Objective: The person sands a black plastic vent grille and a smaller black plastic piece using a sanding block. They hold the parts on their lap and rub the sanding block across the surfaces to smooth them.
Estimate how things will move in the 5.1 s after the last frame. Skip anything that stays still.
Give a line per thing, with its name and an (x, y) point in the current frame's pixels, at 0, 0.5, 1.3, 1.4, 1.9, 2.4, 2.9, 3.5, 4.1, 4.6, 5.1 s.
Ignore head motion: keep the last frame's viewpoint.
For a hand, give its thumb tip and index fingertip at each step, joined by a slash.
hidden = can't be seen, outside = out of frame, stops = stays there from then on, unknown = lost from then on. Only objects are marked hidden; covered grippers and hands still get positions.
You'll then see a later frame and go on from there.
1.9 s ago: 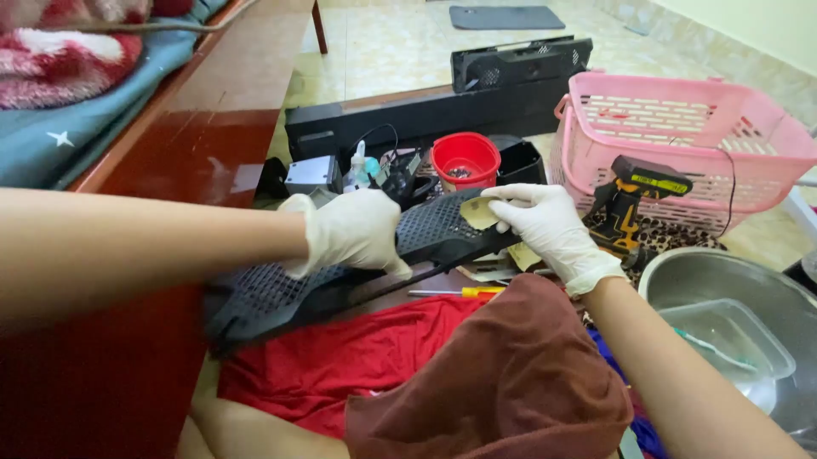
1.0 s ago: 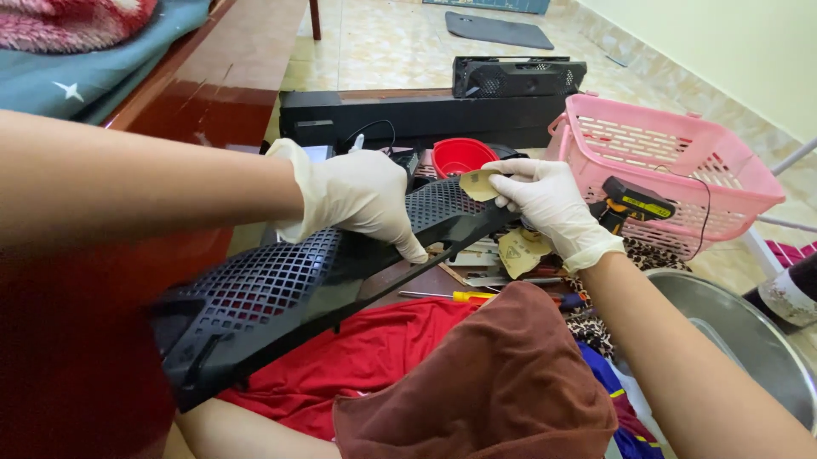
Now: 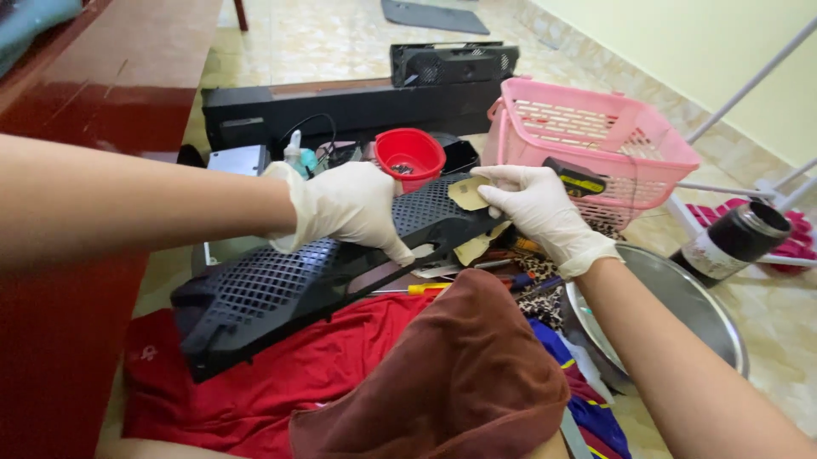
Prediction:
black plastic vent grille: (347, 258) (347, 255) (336, 254) (338, 251) (340, 261) (321, 261) (333, 249) (321, 272) (308, 261) (312, 246) (316, 249)
small piece of sandpaper: (468, 193) (470, 186) (460, 181) (467, 177) (458, 187) (460, 184) (469, 181) (452, 184) (443, 183) (430, 190) (435, 192)
left hand: (411, 266)/(379, 210) (419, 266)/(378, 211) (415, 261)/(363, 211) (412, 256)/(360, 209) (419, 261)/(365, 207) (396, 261)/(345, 232) (403, 249)/(359, 196) (402, 264)/(344, 223) (384, 256)/(315, 174) (378, 253)/(332, 209) (381, 259)/(333, 215)
right hand: (479, 192)/(475, 170) (480, 186)/(479, 163) (473, 176)/(470, 156) (479, 179)/(475, 153) (469, 185)/(461, 160) (472, 181)/(465, 154) (478, 183)/(474, 159) (467, 179)/(460, 157) (454, 179)/(448, 156) (440, 185)/(432, 164) (446, 185)/(439, 166)

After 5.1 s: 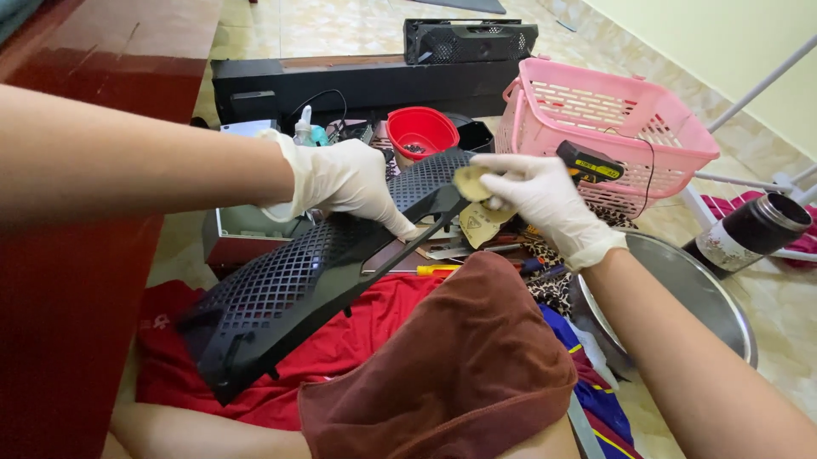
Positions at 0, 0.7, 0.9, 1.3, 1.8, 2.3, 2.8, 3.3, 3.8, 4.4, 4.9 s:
black plastic vent grille: (349, 245) (343, 255) (342, 257) (341, 264) (340, 264) (340, 271) (343, 272) (354, 262) stops
small piece of sandpaper: (472, 184) (465, 216) (473, 210) (460, 218) (450, 213) (463, 212) (451, 211) (458, 205) (460, 212) (469, 206) (464, 212)
left hand: (418, 259)/(365, 207) (411, 260)/(364, 214) (411, 263)/(365, 216) (408, 268)/(364, 223) (402, 271)/(358, 228) (401, 271)/(354, 232) (392, 283)/(360, 241) (394, 277)/(364, 238) (400, 272)/(369, 241) (395, 271)/(362, 237) (394, 271)/(361, 241)
right hand: (486, 177)/(478, 155) (477, 207)/(465, 185) (485, 202)/(475, 181) (472, 215)/(460, 192) (464, 208)/(451, 188) (480, 206)/(470, 187) (468, 209)/(460, 189) (466, 210)/(464, 193) (467, 215)/(467, 196) (483, 204)/(478, 186) (472, 213)/(467, 193)

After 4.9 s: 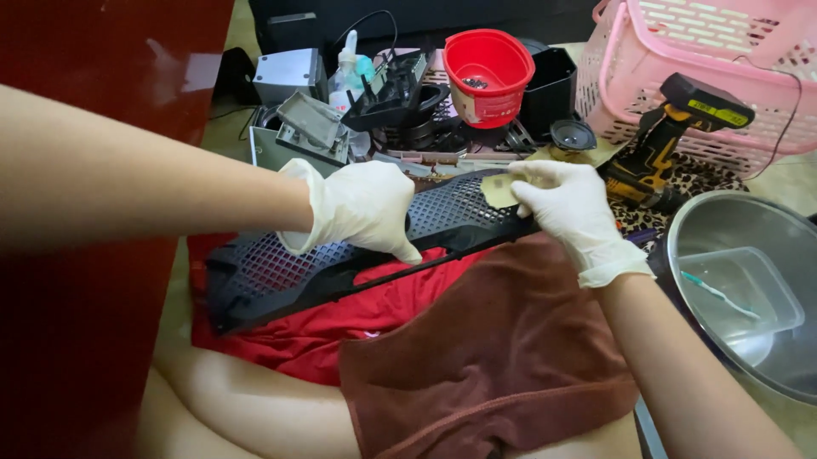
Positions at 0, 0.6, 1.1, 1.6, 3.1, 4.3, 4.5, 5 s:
black plastic vent grille: (375, 242) (370, 240) (367, 245) (369, 241) (332, 278) (348, 252) (342, 254) (370, 246)
small piece of sandpaper: (500, 190) (501, 196) (486, 202) (491, 199) (460, 168) (476, 189) (474, 197) (513, 181)
left hand: (415, 259)/(382, 221) (412, 256)/(376, 221) (411, 262)/(370, 224) (414, 256)/(375, 222) (407, 280)/(354, 253) (414, 252)/(371, 224) (411, 264)/(364, 224) (427, 252)/(382, 217)
right hand: (510, 192)/(506, 168) (514, 200)/(512, 176) (501, 205)/(495, 180) (497, 202)/(500, 180) (475, 166)/(472, 140) (490, 192)/(488, 170) (486, 198)/(482, 176) (529, 180)/(541, 156)

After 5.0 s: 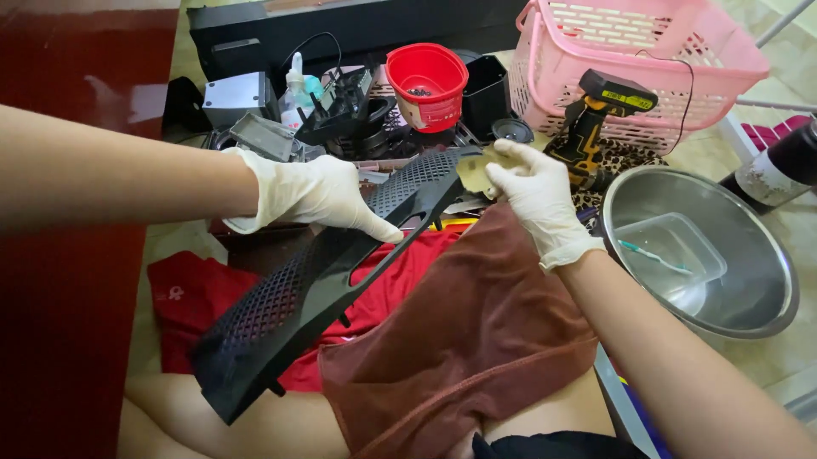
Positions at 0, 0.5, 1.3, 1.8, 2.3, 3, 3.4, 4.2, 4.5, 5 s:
small piece of sandpaper: (477, 171) (470, 173) (483, 179) (441, 208) (426, 199) (465, 167) (455, 186) (492, 177) (495, 183) (496, 170)
left hand: (400, 249)/(352, 218) (399, 247)/(354, 215) (387, 269)/(361, 225) (393, 265)/(360, 219) (386, 256)/(349, 226) (379, 256)/(347, 219) (376, 254)/(341, 219) (378, 255)/(345, 216) (375, 256)/(343, 224) (383, 254)/(350, 219)
right hand: (492, 168)/(501, 144) (484, 170)/(494, 139) (488, 176)/(488, 154) (444, 192)/(432, 181) (418, 217)/(415, 184) (461, 182)/(459, 156) (443, 211)/(449, 173) (482, 184)/(486, 169) (479, 191)/(489, 193) (486, 180)/(490, 170)

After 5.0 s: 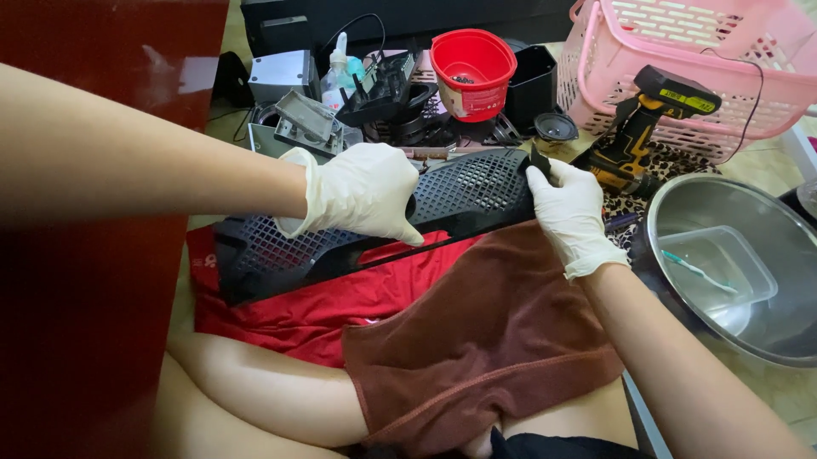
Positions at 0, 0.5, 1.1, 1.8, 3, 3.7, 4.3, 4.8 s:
black plastic vent grille: (383, 218) (380, 218) (374, 223) (369, 227) (366, 222) (342, 247) (338, 243) (352, 242)
small piece of sandpaper: (539, 162) (543, 165) (527, 181) (526, 183) (532, 178) (509, 181) (483, 165) (462, 204)
left hand: (418, 240)/(387, 202) (417, 240)/(384, 198) (412, 242)/(382, 207) (407, 249)/(378, 209) (388, 253)/(366, 217) (364, 271)/(339, 241) (359, 255)/(335, 227) (386, 259)/(348, 210)
right hand: (527, 172)/(532, 162) (521, 171)/(537, 171) (502, 188)/(520, 196) (520, 193)/(525, 195) (530, 183)/(528, 181) (509, 187)/(511, 183) (486, 168)/(494, 191) (465, 208)/(452, 192)

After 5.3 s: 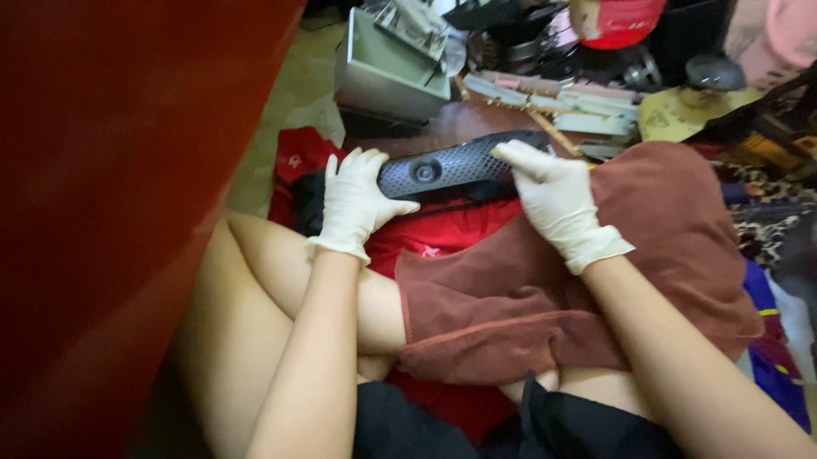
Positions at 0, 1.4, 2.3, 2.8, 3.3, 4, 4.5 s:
small piece of sandpaper: (500, 152) (474, 159) (465, 168) (452, 169) (452, 172) (454, 174) (468, 164)
left hand: (418, 209)/(386, 156) (424, 223)/(391, 171) stops
right hand: (514, 168)/(494, 147) (473, 171)/(474, 166) (463, 179)/(464, 176) (457, 186)/(446, 174) (459, 185)/(450, 179) (461, 182)/(456, 189) (477, 169)/(467, 177)

